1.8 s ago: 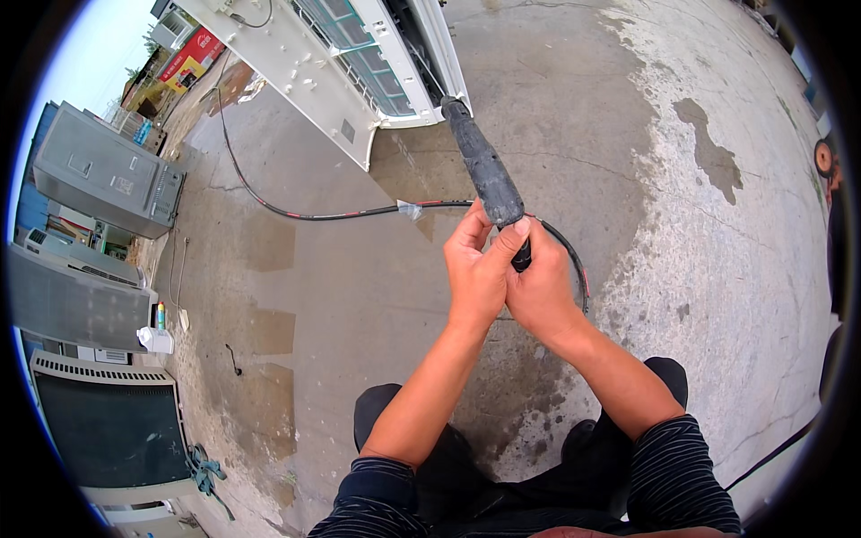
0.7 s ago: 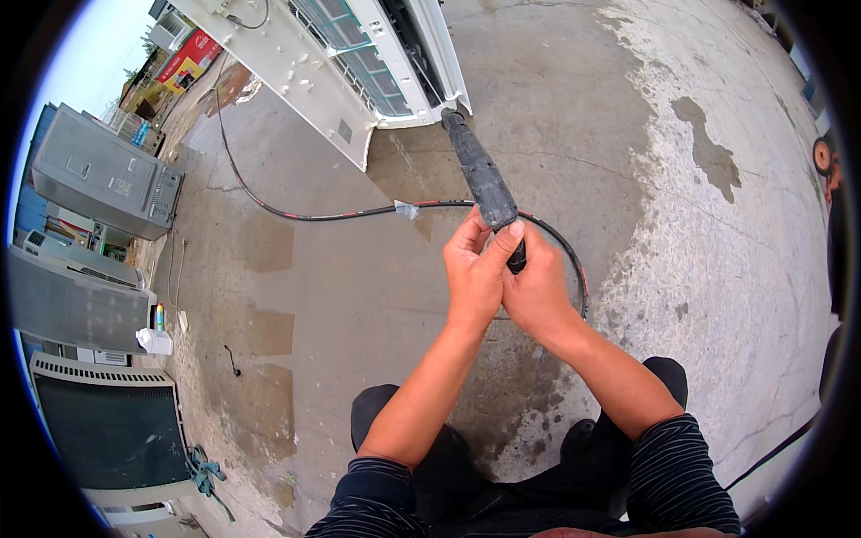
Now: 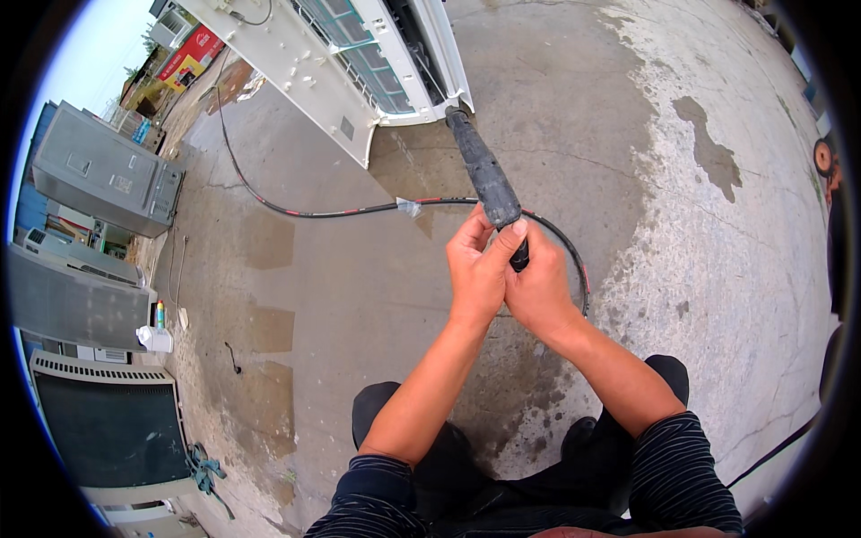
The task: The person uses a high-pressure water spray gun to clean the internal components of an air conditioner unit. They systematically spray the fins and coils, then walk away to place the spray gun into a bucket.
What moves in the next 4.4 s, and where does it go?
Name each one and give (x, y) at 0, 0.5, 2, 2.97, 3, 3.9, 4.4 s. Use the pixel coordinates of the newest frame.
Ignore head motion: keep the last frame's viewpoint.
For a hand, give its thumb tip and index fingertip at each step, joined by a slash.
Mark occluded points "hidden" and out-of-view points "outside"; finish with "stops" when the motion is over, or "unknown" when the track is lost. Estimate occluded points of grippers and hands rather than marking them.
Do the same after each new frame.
dark gray pressure washer spray gun: (490, 186) (489, 186) (473, 191) stops
left hand: (519, 226)/(517, 224) (517, 226)/(517, 225) (491, 228)/(501, 238) stops
right hand: (496, 246)/(505, 228) (496, 247)/(505, 221) (483, 262)/(507, 217) (483, 265)/(505, 221) (483, 265)/(505, 221) (487, 260)/(508, 219) (489, 259)/(510, 218)

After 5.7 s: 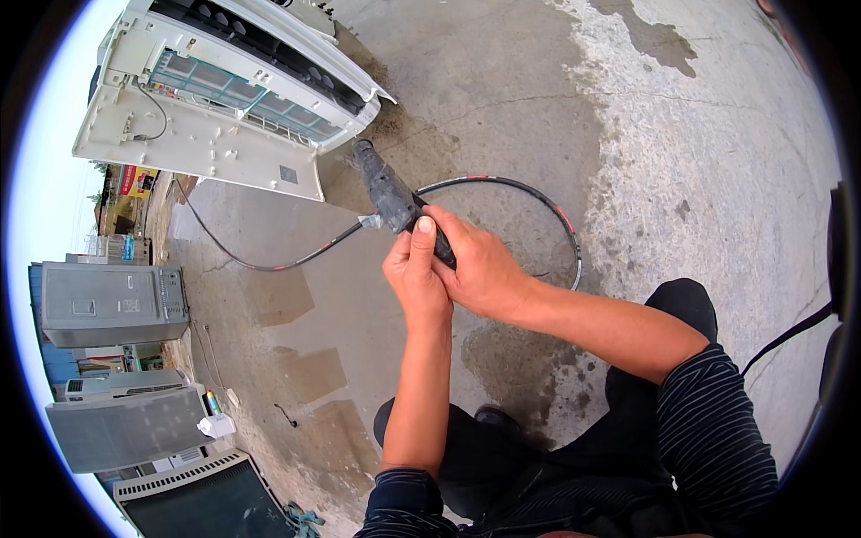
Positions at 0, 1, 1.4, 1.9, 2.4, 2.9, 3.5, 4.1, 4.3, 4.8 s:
dark gray pressure washer spray gun: (391, 198) (392, 197) (391, 196) (392, 196) (390, 197) (393, 195) (390, 190) (390, 184) (379, 178) (374, 167)
left hand: (414, 222)/(437, 235) (416, 222)/(438, 234) (413, 220)/(436, 233) (411, 220)/(435, 231) (412, 221)/(436, 231) (419, 224)/(438, 233) (420, 217)/(437, 226) (426, 214)/(437, 212) (420, 211)/(429, 204) (428, 206)/(430, 200)
right hand: (426, 257)/(433, 209) (426, 255)/(433, 209) (425, 255)/(432, 208) (424, 254)/(432, 208) (424, 255)/(432, 209) (425, 255)/(432, 209) (425, 255)/(430, 203) (425, 252)/(429, 195) (421, 250)/(423, 189) (415, 241)/(415, 178)

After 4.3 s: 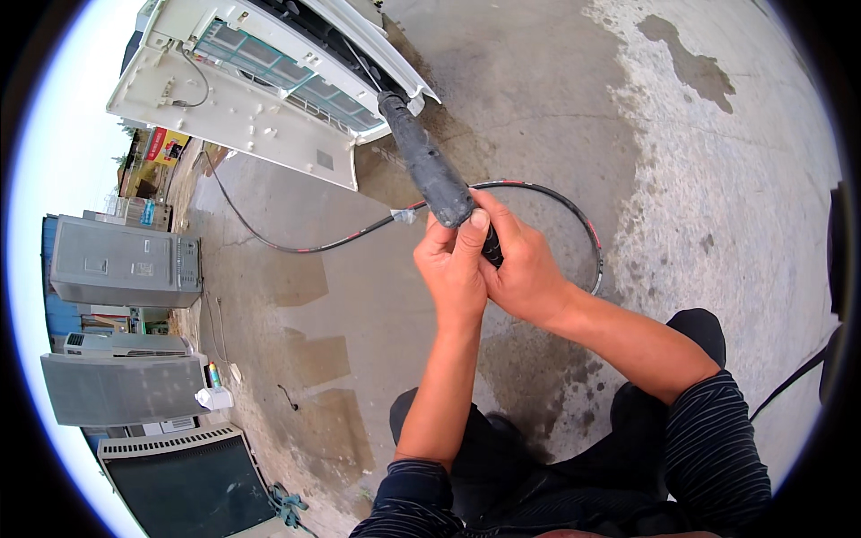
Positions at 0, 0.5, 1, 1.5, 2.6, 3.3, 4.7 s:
dark gray pressure washer spray gun: (433, 175) (431, 163) (421, 154) (409, 168) (389, 179) stops
left hand: (471, 213)/(478, 207) (481, 210)/(482, 204) (488, 210)/(482, 205) (482, 229)/(473, 222) (476, 245)/(463, 233) (472, 248)/(463, 239) (465, 236)/(462, 232)
right hand: (465, 251)/(475, 192) (461, 242)/(470, 180) (460, 243)/(468, 176) (452, 262)/(458, 185) (439, 269)/(445, 191) (436, 277)/(445, 197) (439, 266)/(445, 188)

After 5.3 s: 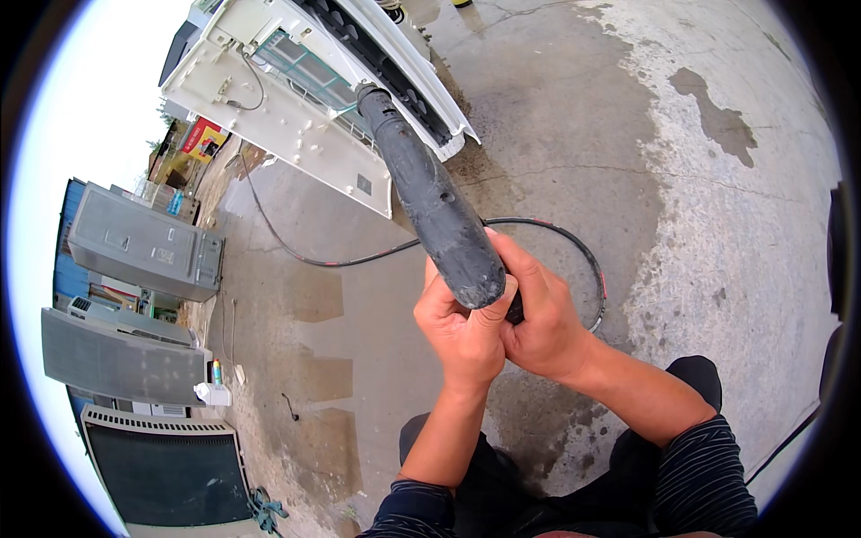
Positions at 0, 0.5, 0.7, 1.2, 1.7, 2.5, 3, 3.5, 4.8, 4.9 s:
dark gray pressure washer spray gun: (443, 213) (439, 212) (437, 213) (440, 211) (441, 207) (412, 223) (413, 221) (430, 214) stops
left hand: (509, 281)/(497, 270) (506, 282)/(493, 267) (503, 282)/(491, 267) (506, 283)/(494, 269) (507, 282)/(494, 266) (481, 288)/(461, 241) (480, 281)/(468, 248) (492, 273)/(483, 261) stops
right hand: (471, 301)/(488, 229) (467, 303)/(486, 229) (465, 303)/(484, 231) (468, 303)/(487, 231) (466, 302)/(489, 230) (458, 317)/(469, 240) (455, 312)/(468, 237) (466, 304)/(484, 232) stops

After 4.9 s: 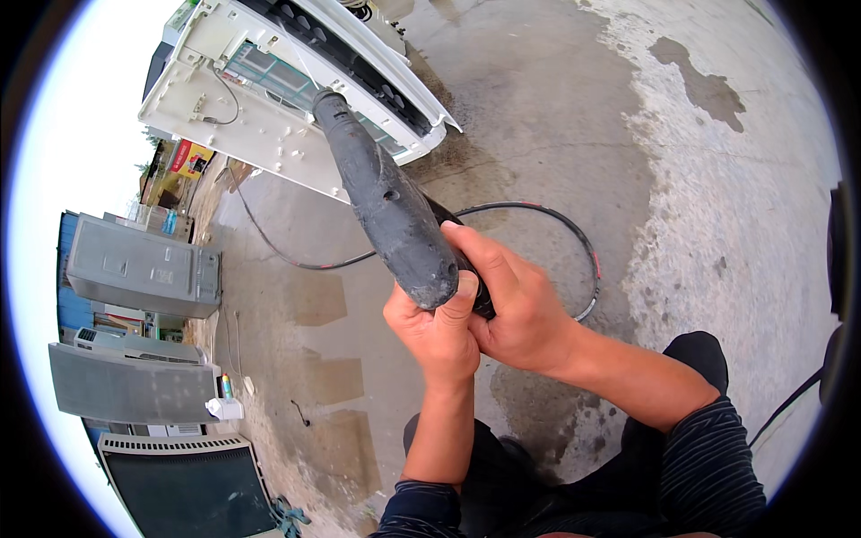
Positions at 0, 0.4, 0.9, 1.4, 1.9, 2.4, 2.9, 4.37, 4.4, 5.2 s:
left hand: (468, 268)/(455, 257) (460, 281)/(437, 235) (459, 283)/(436, 236) (461, 276)/(444, 243) (463, 272)/(453, 256) (460, 268)/(456, 253) stops

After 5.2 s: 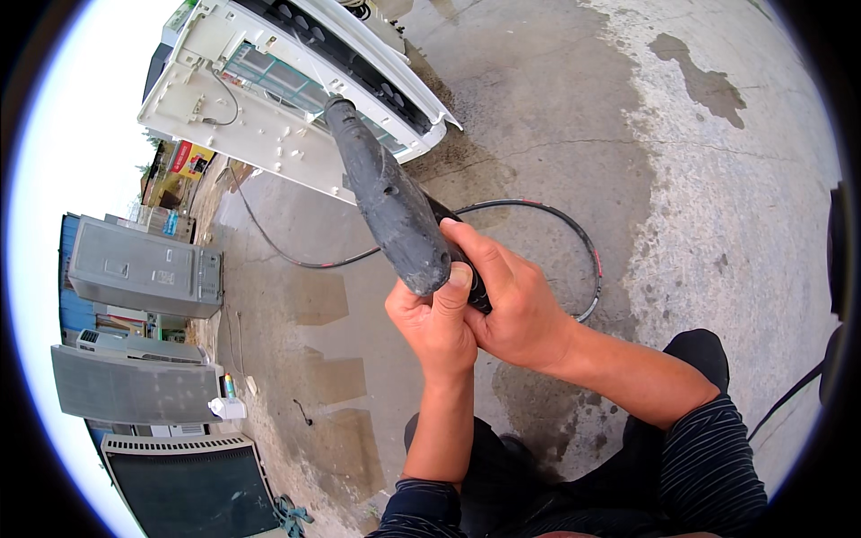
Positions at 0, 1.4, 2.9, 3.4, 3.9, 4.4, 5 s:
dark gray pressure washer spray gun: (396, 207) (396, 208) (392, 185) (399, 184) (384, 197) (401, 196) (411, 198)
left hand: (456, 262)/(453, 248) (451, 261)/(452, 245) (440, 234)/(442, 213) (445, 236)/(449, 212) (428, 239)/(431, 217) (444, 244)/(450, 223) (451, 244)/(456, 226)
right hand: (446, 296)/(451, 218) (444, 295)/(450, 220) (442, 498)/(417, 510) (435, 505)/(422, 519) (430, 509)/(421, 523) (425, 508)/(420, 524) (423, 503)/(421, 521)

